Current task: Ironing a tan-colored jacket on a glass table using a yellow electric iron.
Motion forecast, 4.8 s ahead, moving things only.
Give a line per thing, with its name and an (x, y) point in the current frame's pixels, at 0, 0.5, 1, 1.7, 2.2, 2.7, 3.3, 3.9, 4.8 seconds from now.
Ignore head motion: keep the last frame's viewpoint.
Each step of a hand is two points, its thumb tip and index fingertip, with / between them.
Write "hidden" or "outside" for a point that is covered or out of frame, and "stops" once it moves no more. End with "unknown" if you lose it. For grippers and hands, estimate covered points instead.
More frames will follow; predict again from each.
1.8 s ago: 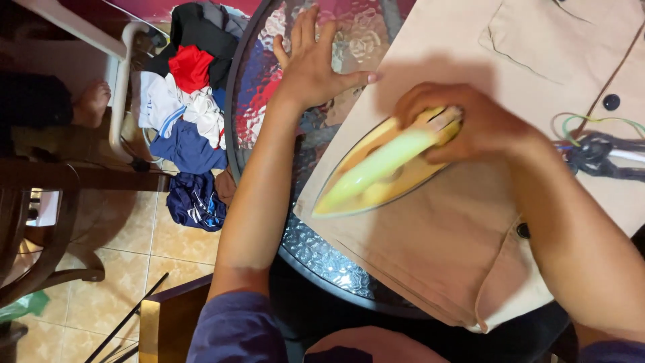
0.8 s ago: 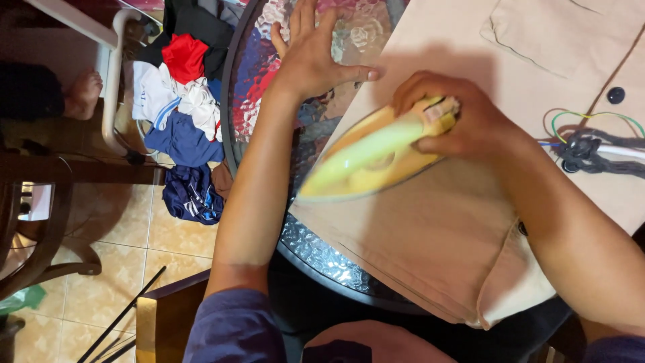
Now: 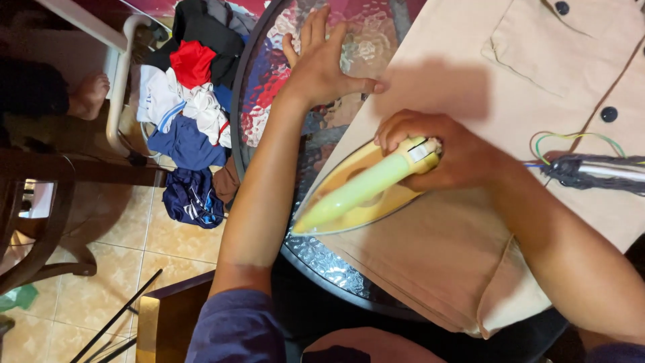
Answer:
yellow electric iron: (365, 186) (364, 182) (367, 176) (367, 177) (397, 204) (423, 204) (445, 203) (449, 214) (445, 205)
left hand: (384, 92)/(355, 35) (384, 93)/(354, 33) (381, 93)/(355, 36) (382, 93)/(359, 35) (382, 91)/(358, 35) (383, 92)/(360, 33) (383, 93)/(358, 36) (379, 94)/(352, 25) (359, 122)/(364, 33)
right hand: (394, 182)/(387, 155) (396, 179)/(386, 152) (403, 173)/(394, 144) (411, 171)/(395, 147) (435, 191)/(411, 175) (444, 194)/(426, 170) (465, 178)/(427, 155) (499, 166)/(425, 174) (483, 169)/(433, 160)

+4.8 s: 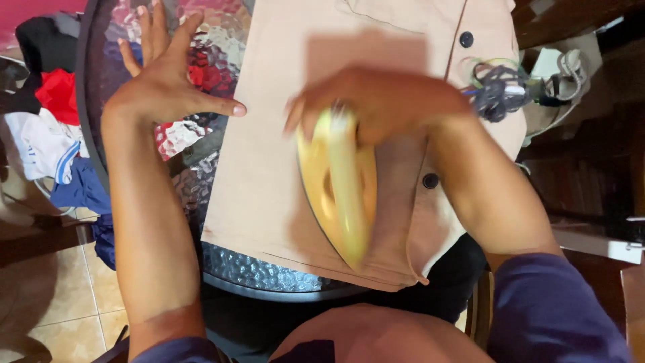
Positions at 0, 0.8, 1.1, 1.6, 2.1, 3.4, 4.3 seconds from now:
yellow electric iron: (340, 182) (360, 171) (361, 167) (376, 127) (370, 103) (361, 154) (394, 120)
right hand: (365, 133)/(311, 140) (356, 146)/(331, 136) (396, 113)/(337, 123) (413, 75)/(352, 72) (380, 72)/(336, 28) (361, 107)/(317, 96) (410, 84)/(366, 59)

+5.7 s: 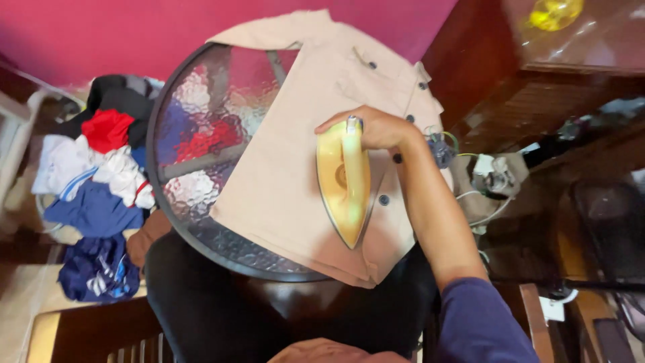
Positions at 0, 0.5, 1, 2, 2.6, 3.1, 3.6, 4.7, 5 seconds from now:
yellow electric iron: (345, 179) (363, 181) (366, 188) (361, 182) (359, 163) (328, 157) (334, 142) (341, 211) (385, 182)
right hand: (342, 155)/(322, 126) (366, 164)/(347, 129) (365, 166)/(342, 135) (377, 165)/(370, 127) (380, 151)/(372, 124) (357, 166)/(359, 135) (331, 173)/(367, 160) (358, 239)/(366, 195) (387, 206)/(406, 172)

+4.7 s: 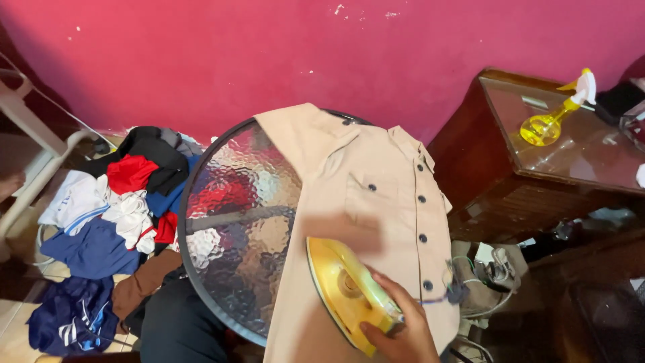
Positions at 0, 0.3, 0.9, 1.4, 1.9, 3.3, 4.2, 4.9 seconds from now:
yellow electric iron: (352, 290) (396, 268) (374, 266) (358, 268) (353, 288) (398, 251) (400, 215) (403, 205)
right hand: (366, 323)/(377, 278) (396, 292)/(416, 260) (393, 284)/(399, 256) (380, 282)/(383, 252) (379, 295)/(385, 269) (397, 257)/(422, 237) (401, 227)/(423, 205) (404, 213)/(425, 189)

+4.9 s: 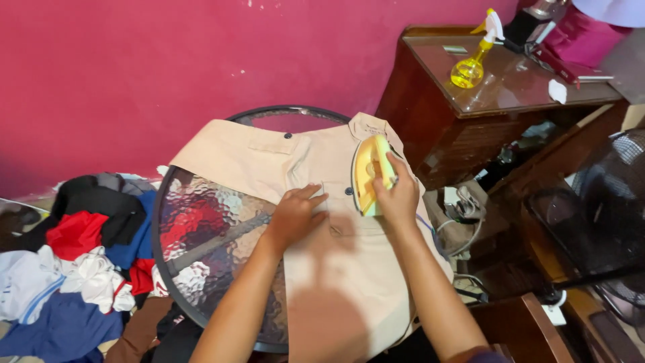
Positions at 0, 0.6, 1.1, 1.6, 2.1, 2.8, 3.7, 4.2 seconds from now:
yellow electric iron: (374, 175) (366, 178) (357, 222) (357, 226) (364, 237) (356, 220) (346, 220) (382, 187)
tan buttoned jacket: (339, 217) (339, 217) (339, 217) (339, 217) (339, 217) (339, 217) (339, 217) (338, 239)
left hand: (324, 215)/(327, 196) (317, 210)/(323, 199) (305, 206)/(306, 189) (307, 206)/(306, 188) (306, 204)/(305, 186) (307, 205)/(305, 186) (307, 206)/(304, 192) (315, 219)/(298, 219)
right hand: (377, 182)/(389, 155) (372, 185)/(382, 160) (371, 235)/(370, 200) (374, 240)/(370, 203) (383, 244)/(378, 211) (369, 225)/(368, 194) (362, 231)/(358, 195) (388, 183)/(396, 163)

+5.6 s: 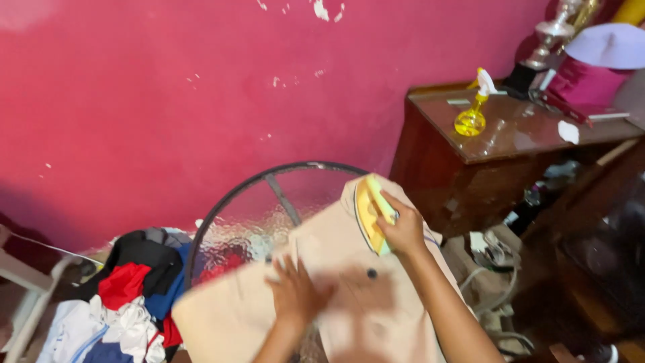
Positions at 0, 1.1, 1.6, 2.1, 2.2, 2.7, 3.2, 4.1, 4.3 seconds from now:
yellow electric iron: (374, 212) (375, 217) (373, 227) (370, 233) (369, 231) (360, 233) (355, 230) (360, 236) (357, 220)
left hand: (334, 287)/(300, 260) (349, 207)/(346, 196) (341, 201)/(327, 195) (333, 202)/(331, 197) (332, 202)/(331, 199) (329, 200)/(327, 202) (328, 200)/(325, 203) (327, 203)/(325, 197) (327, 206)/(334, 192)
right hand: (377, 220)/(380, 192) (387, 223)/(391, 201) (385, 234)/(385, 207) (378, 240)/(379, 211) (379, 236)/(380, 208) (370, 237)/(370, 209) (368, 233)/(364, 209) (369, 239)/(373, 217) (365, 219)/(370, 199)

